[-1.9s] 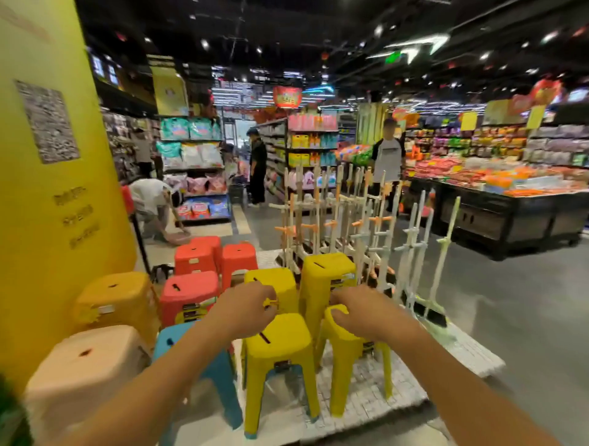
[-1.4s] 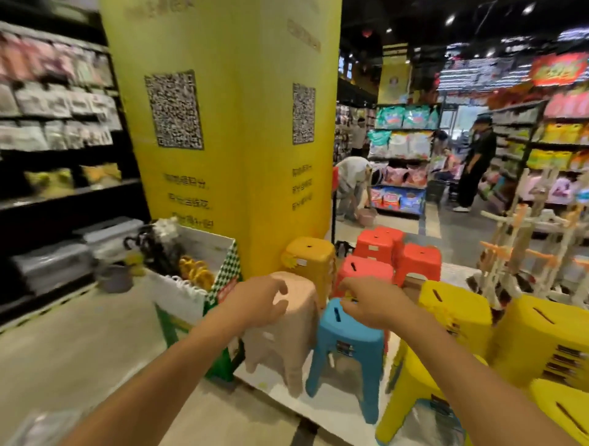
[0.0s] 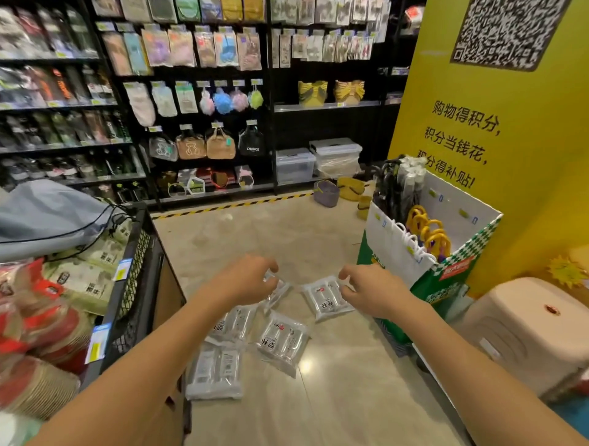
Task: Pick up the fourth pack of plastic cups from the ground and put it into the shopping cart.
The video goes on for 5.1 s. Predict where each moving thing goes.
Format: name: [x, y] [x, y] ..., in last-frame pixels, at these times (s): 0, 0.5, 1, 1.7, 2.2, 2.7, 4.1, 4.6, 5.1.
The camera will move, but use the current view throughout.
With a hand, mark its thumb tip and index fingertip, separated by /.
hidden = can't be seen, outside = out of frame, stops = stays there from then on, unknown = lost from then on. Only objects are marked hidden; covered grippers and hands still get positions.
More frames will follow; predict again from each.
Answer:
clear pack of plastic cups: [283, 341] [283, 341] [283, 341] [283, 341] [282, 339] [300, 274] [460, 240] outside hidden
left hand: [278, 276]/[277, 266] [266, 237]/[266, 233] [270, 238]/[273, 231] [269, 309]/[271, 300] [270, 326]/[271, 317] [288, 261]/[289, 250] [461, 182]/[489, 171] outside unknown
right hand: [338, 283]/[337, 274] [312, 236]/[312, 231] [304, 242]/[306, 237] [295, 318]/[302, 310] [293, 337]/[300, 326] [316, 272]/[324, 262] [513, 246]/[578, 243] unknown

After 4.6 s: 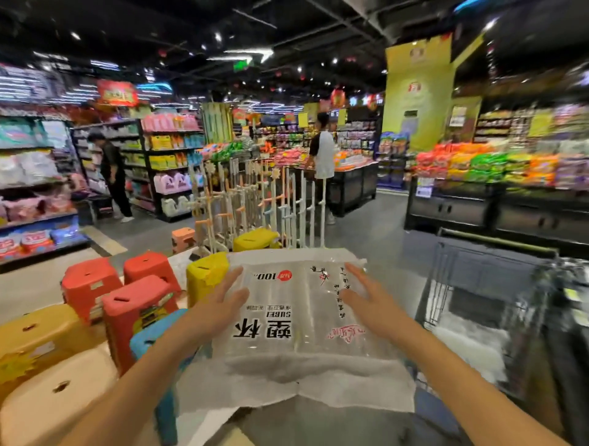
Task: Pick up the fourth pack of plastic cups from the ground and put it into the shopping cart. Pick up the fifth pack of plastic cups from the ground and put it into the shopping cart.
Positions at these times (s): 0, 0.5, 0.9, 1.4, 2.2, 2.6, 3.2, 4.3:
clear pack of plastic cups: [296, 322] [444, 301] [448, 278] [469, 249] [502, 260] [476, 314] [463, 359] [478, 288]
left hand: [243, 288]/[239, 267] [393, 267]/[388, 252] [416, 252]/[415, 241] [444, 231]/[445, 222] [473, 252]/[472, 242] [452, 305]/[451, 296] [444, 344]/[443, 331] [464, 267]/[465, 270]
right hand: [336, 290]/[339, 262] [487, 282]/[489, 260] [488, 269]/[496, 255] [507, 249]/[518, 238] [529, 265]/[536, 256] [499, 320]/[507, 312] [487, 360]/[496, 355] [507, 278]/[508, 280]

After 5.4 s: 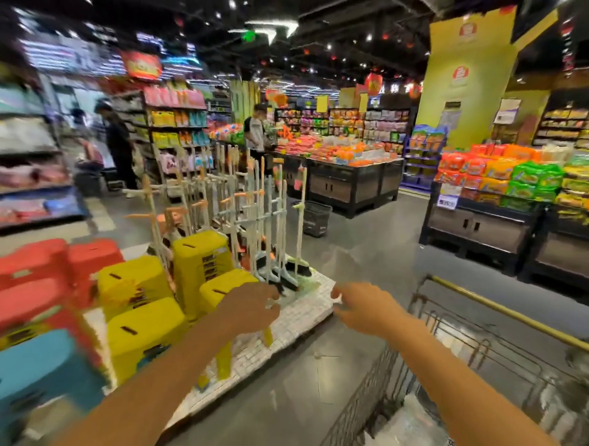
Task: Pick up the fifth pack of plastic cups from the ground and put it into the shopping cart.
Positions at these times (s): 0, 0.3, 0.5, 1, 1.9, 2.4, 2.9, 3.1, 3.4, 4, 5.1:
left hand: [279, 303]/[277, 295] [87, 331]/[90, 321] outside outside unknown
right hand: [331, 302]/[329, 293] [152, 311]/[158, 303] [18, 342]/[27, 331] outside unknown

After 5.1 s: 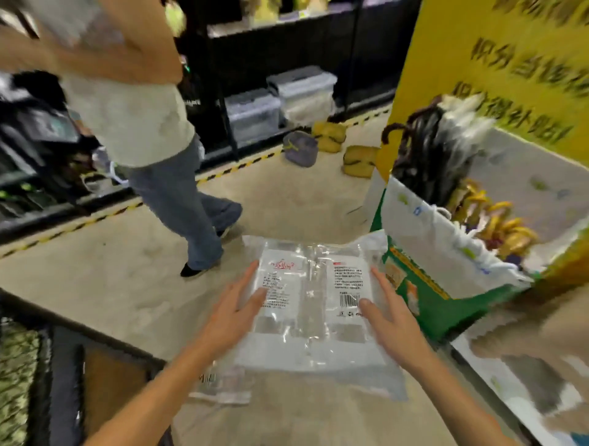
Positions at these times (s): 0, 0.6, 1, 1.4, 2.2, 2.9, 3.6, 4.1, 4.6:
clear pack of plastic cups: [313, 308] outside outside hidden hidden hidden hidden hidden hidden
left hand: [265, 289]/[257, 260] outside unknown
right hand: [356, 299]/[368, 265] outside unknown

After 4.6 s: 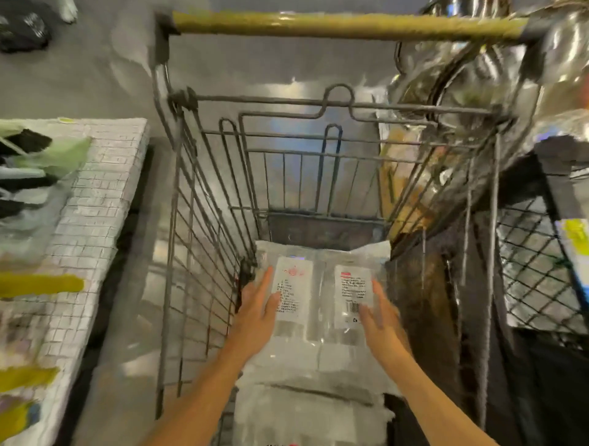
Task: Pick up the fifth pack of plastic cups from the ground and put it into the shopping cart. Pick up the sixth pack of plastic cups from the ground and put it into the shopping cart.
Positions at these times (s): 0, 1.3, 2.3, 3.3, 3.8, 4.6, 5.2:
clear pack of plastic cups: [318, 313] [306, 288] stops
left hand: [277, 291]/[271, 264] [231, 343]/[240, 311] unknown
right hand: [359, 301]/[368, 276] outside unknown

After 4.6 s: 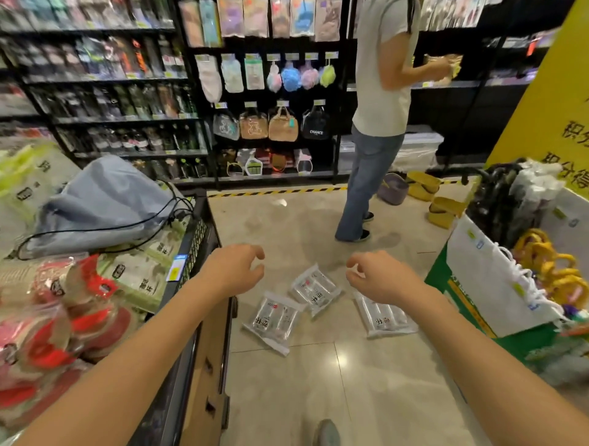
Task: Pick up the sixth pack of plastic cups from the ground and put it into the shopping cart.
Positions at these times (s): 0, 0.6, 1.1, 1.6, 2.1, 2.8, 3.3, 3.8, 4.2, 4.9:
clear pack of plastic cups: [274, 321] [274, 321] [274, 321] [274, 321] [276, 309] [338, 209] [434, 152] [550, 240] outside hidden
left hand: [265, 261]/[265, 251] [264, 203]/[263, 199] [260, 246]/[262, 242] [263, 302]/[263, 291] [265, 299]/[264, 290] [322, 196]/[326, 182] [417, 125]/[430, 109] [536, 156]/outside outside unknown
right hand: [347, 267]/[348, 265] [316, 200]/[316, 199] [292, 254]/[292, 251] [285, 311]/[293, 302] [288, 311]/[296, 299] [358, 214]/[371, 201] [475, 153]/[512, 134] outside unknown

